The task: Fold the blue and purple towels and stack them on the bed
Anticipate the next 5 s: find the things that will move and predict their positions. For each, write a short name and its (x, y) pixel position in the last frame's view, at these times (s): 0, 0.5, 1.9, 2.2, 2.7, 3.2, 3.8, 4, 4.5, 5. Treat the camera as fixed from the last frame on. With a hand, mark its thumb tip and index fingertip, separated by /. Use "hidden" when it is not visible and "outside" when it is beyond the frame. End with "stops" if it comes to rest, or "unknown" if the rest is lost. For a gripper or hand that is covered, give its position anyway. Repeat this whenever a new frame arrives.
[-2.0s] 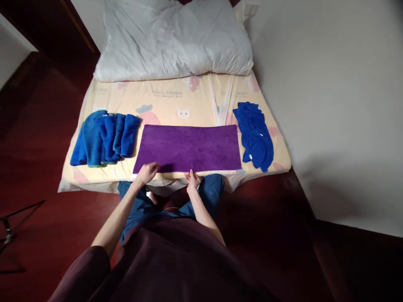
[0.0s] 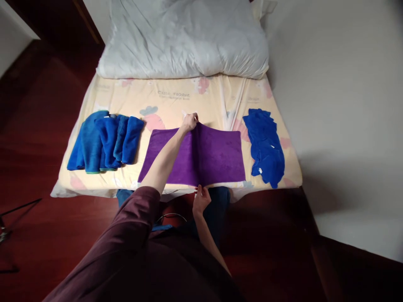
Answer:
purple towel: (194, 156) (198, 156) (168, 160) (174, 165) (179, 115) (177, 146) (178, 153) stops
left hand: (197, 122)/(198, 120) (181, 100)/(180, 100) (55, 121)/(48, 99) (85, 128)/(83, 114) (124, 83)/(116, 72) (145, 161)/(142, 154) (145, 174)/(144, 171) (146, 178)/(145, 177) (149, 170)/(147, 171) (151, 168)/(151, 163)
right hand: (200, 185)/(199, 188) (239, 173)/(236, 172) (274, 138)/(283, 125) (261, 142)/(268, 134) (235, 90)/(242, 86) (209, 161)/(213, 160) (207, 175)/(208, 175) (207, 176)/(208, 176) (206, 176)/(206, 177) (204, 172)/(205, 166)

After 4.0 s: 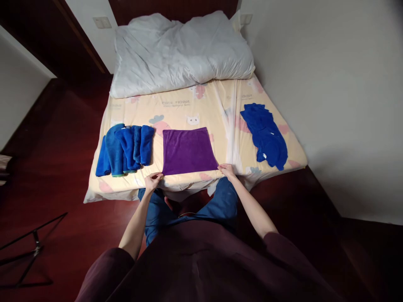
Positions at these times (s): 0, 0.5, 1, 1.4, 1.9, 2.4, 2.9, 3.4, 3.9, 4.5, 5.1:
left hand: (163, 174)/(161, 174) (165, 167)/(163, 169) (166, 165)/(166, 161) (183, 159)/(182, 151) (172, 164)/(167, 156) (176, 157)/(172, 149) (181, 144)/(180, 138) (175, 139)/(169, 132) (173, 137)/(167, 130) (170, 180)/(167, 170) (165, 177)/(169, 171)
right hand: (216, 167)/(217, 168) (216, 168)/(216, 169) (213, 163)/(214, 158) (183, 158)/(181, 151) (199, 161)/(201, 153) (196, 153)/(197, 145) (182, 144)/(182, 137) (203, 132)/(206, 126) (204, 138)/(207, 131) (209, 170)/(208, 161) (214, 169)/(210, 164)

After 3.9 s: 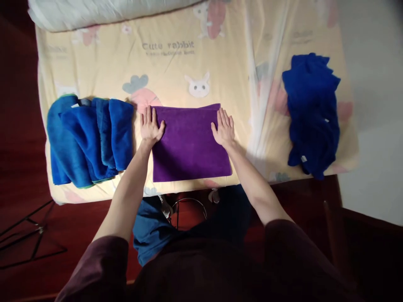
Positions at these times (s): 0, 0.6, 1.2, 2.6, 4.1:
purple towel: (190, 143) (187, 152) (185, 152) (187, 155) (186, 155)
left hand: (163, 122)/(153, 108) (161, 191)/(157, 176) (154, 186)/(159, 177) (149, 183)/(152, 180) (148, 179)/(151, 176)
right hand: (212, 124)/(218, 110) (215, 177)/(215, 164) (223, 174)/(217, 165) unknown

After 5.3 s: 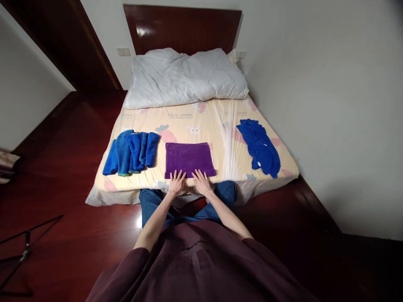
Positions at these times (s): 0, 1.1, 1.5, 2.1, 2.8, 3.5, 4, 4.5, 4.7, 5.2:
left hand: (183, 180)/(185, 173) (176, 180)/(174, 172) (170, 177)/(174, 171) (163, 182)/(168, 178) (164, 172)/(165, 175) (164, 170)/(165, 172) (165, 171)/(164, 171) (177, 176)/(179, 168) (175, 175)/(177, 167) (173, 171)/(177, 165)
right hand: (195, 179)/(192, 172) (204, 178)/(201, 171) (213, 175)/(206, 169) (217, 179)/(211, 175) (213, 169)/(217, 175) (214, 168)/(213, 171) (214, 167)/(215, 168) (206, 175)/(202, 168) (207, 175)/(202, 168) (204, 173)/(202, 165)

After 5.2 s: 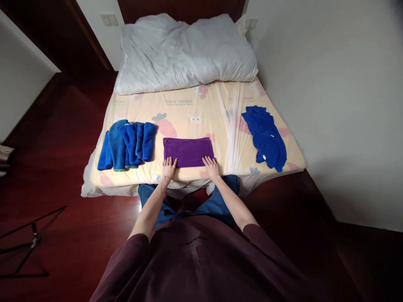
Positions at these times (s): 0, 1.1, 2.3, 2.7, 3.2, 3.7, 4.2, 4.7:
purple towel: (188, 153) (188, 159) (188, 157) (189, 156) (189, 156) (188, 155) (187, 157) (188, 164)
left hand: (172, 166)/(176, 159) (167, 172)/(170, 165) (167, 163)/(166, 163) (168, 165)/(165, 158) (186, 176)/(190, 166) (178, 167)/(180, 158) (172, 167)/(177, 160) (164, 176)/(170, 168)
right hand: (204, 167)/(203, 158) (210, 168)/(208, 162) (209, 158)/(211, 158) (210, 160)/(213, 153) (198, 172)/(195, 164) (202, 170)/(197, 159) (207, 165)/(200, 158) (210, 167)/(207, 163)

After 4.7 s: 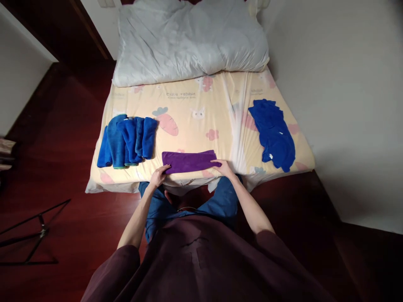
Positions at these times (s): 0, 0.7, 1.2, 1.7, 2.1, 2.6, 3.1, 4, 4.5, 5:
purple towel: (190, 162) (189, 158) (188, 158) (189, 157) (188, 158) (187, 158) (186, 155) (150, 142) (151, 143) (147, 133)
left hand: (165, 174)/(171, 166) (165, 158)/(164, 157) (174, 170)/(175, 161) (182, 167)/(182, 156) (182, 173)/(180, 169) (175, 157)/(172, 160) (170, 151)/(169, 150) (142, 130)/(140, 123) (144, 138)/(141, 130) (135, 148)/(119, 141)
right hand: (213, 166)/(210, 161) (212, 153)/(212, 151) (208, 161)/(208, 152) (201, 163)/(199, 156) (206, 156)/(201, 151) (207, 160)/(202, 152) (207, 161)/(204, 155) (149, 156)/(151, 151) (152, 155)/(155, 154) unknown

